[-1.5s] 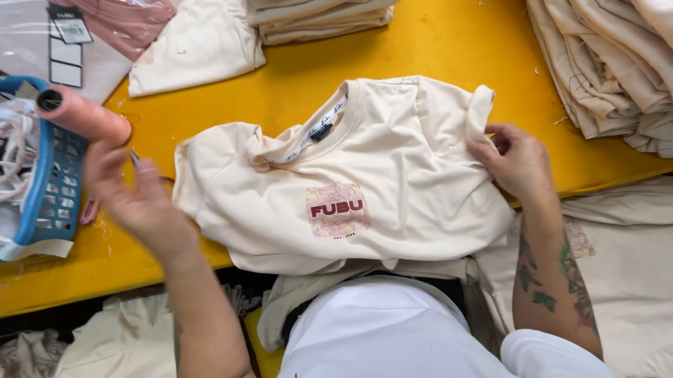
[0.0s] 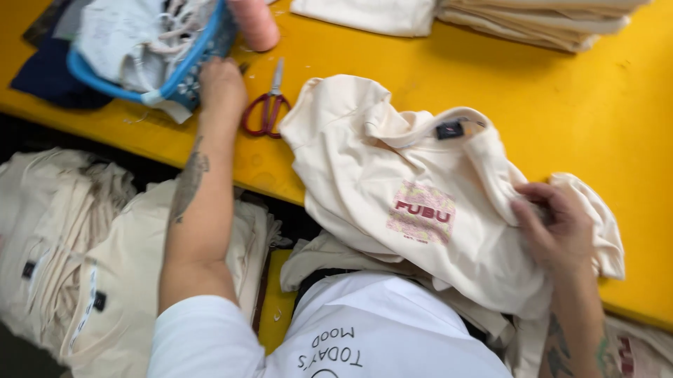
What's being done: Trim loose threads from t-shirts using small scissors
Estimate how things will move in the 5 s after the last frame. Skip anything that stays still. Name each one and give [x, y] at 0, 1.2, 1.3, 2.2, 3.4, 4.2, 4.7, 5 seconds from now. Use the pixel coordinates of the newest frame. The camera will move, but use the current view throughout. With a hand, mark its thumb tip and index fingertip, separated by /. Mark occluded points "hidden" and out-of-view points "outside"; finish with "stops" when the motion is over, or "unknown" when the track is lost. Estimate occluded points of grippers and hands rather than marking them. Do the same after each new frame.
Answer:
small black thread snips: [242, 69] [501, 210] [497, 179] [501, 206] [485, 202] [494, 220] [498, 219] [496, 210]
left hand: [231, 74]/[231, 72] [518, 221]/[516, 215] [520, 198]/[518, 199] [506, 214]/[512, 195] [495, 207]/[502, 203] [516, 217]/[516, 210] [517, 215]/[518, 212] [510, 211]/[510, 206]
right hand: [516, 202]/[523, 189] [511, 220]/[526, 209] [513, 218]/[526, 208] [520, 210]/[518, 205] [527, 207]/[527, 206] [511, 222]/[541, 196] [509, 219]/[537, 200] [516, 218]/[544, 202]

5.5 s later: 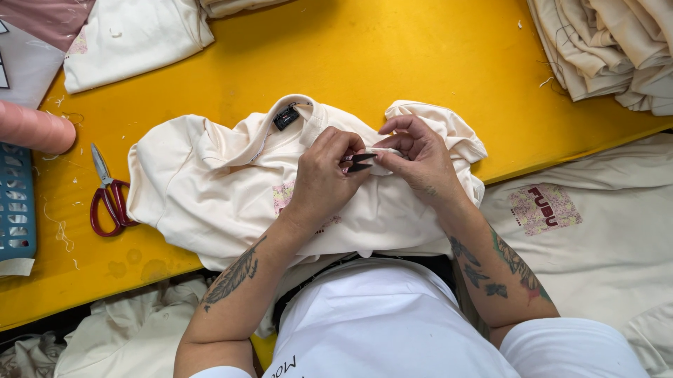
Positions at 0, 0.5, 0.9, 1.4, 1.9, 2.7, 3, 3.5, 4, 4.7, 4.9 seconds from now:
small black thread snips: [352, 163] [338, 154] [360, 158] [366, 158] [352, 145] [374, 167] [382, 163] [369, 156] [380, 158] [385, 180] [356, 152]
left hand: [364, 154]/[360, 153] [344, 161]/[343, 140] [364, 164]/[359, 146] [362, 161]/[366, 142] [351, 152]/[356, 130] [377, 177]/[370, 164] [379, 170]/[378, 164] [371, 164]/[368, 152] [376, 166]/[373, 154] [390, 162]/[393, 155] [379, 143]/[378, 147]
right hand: [370, 158]/[381, 132] [375, 143]/[373, 142] [377, 146]/[378, 141] [379, 143]/[379, 139] [393, 145]/[387, 121] [394, 158]/[401, 98] [397, 155]/[404, 97] [395, 161]/[401, 100] [395, 157]/[403, 100] [391, 156]/[415, 92] [391, 153]/[407, 102]

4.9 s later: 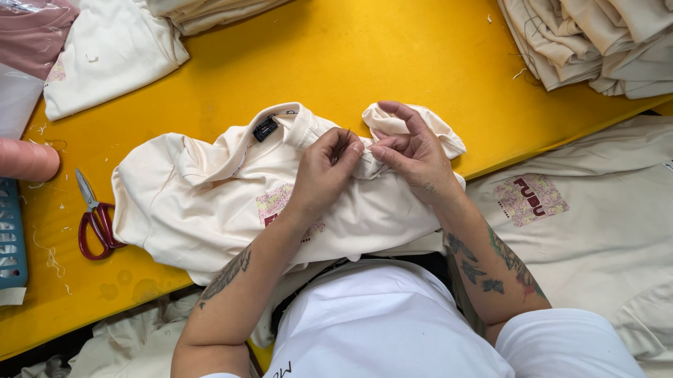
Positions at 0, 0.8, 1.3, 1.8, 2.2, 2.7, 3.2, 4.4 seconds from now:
small black thread snips: [336, 155] [352, 159] [355, 146] [356, 155] [361, 164] [350, 166] [355, 180] [366, 178]
left hand: [358, 145]/[358, 149] [353, 167]/[353, 145] [355, 154]/[357, 140] [362, 155]/[365, 147] [365, 160]/[373, 151] [365, 165]/[365, 153] [368, 167]/[363, 164] [371, 163]/[370, 162]
right hand: [371, 154]/[384, 102] [378, 142]/[375, 138] [386, 135]/[382, 133] [369, 166]/[387, 126] [377, 157]/[394, 112] stops

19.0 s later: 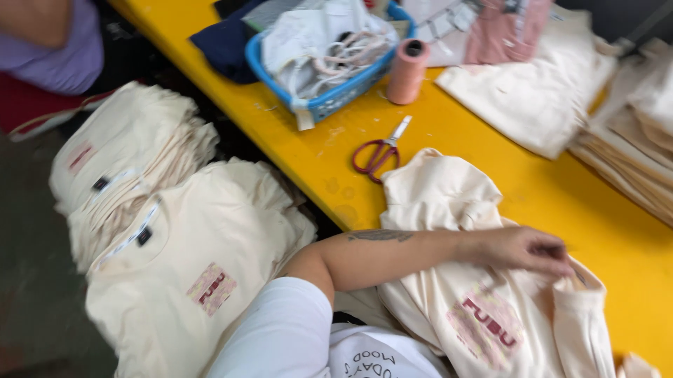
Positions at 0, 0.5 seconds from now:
cream FUBU t-shirt: [489, 289] [502, 306]
left hand: [566, 272]/[569, 273] [566, 266]/[558, 260]
right hand: [591, 359]/[526, 329] outside

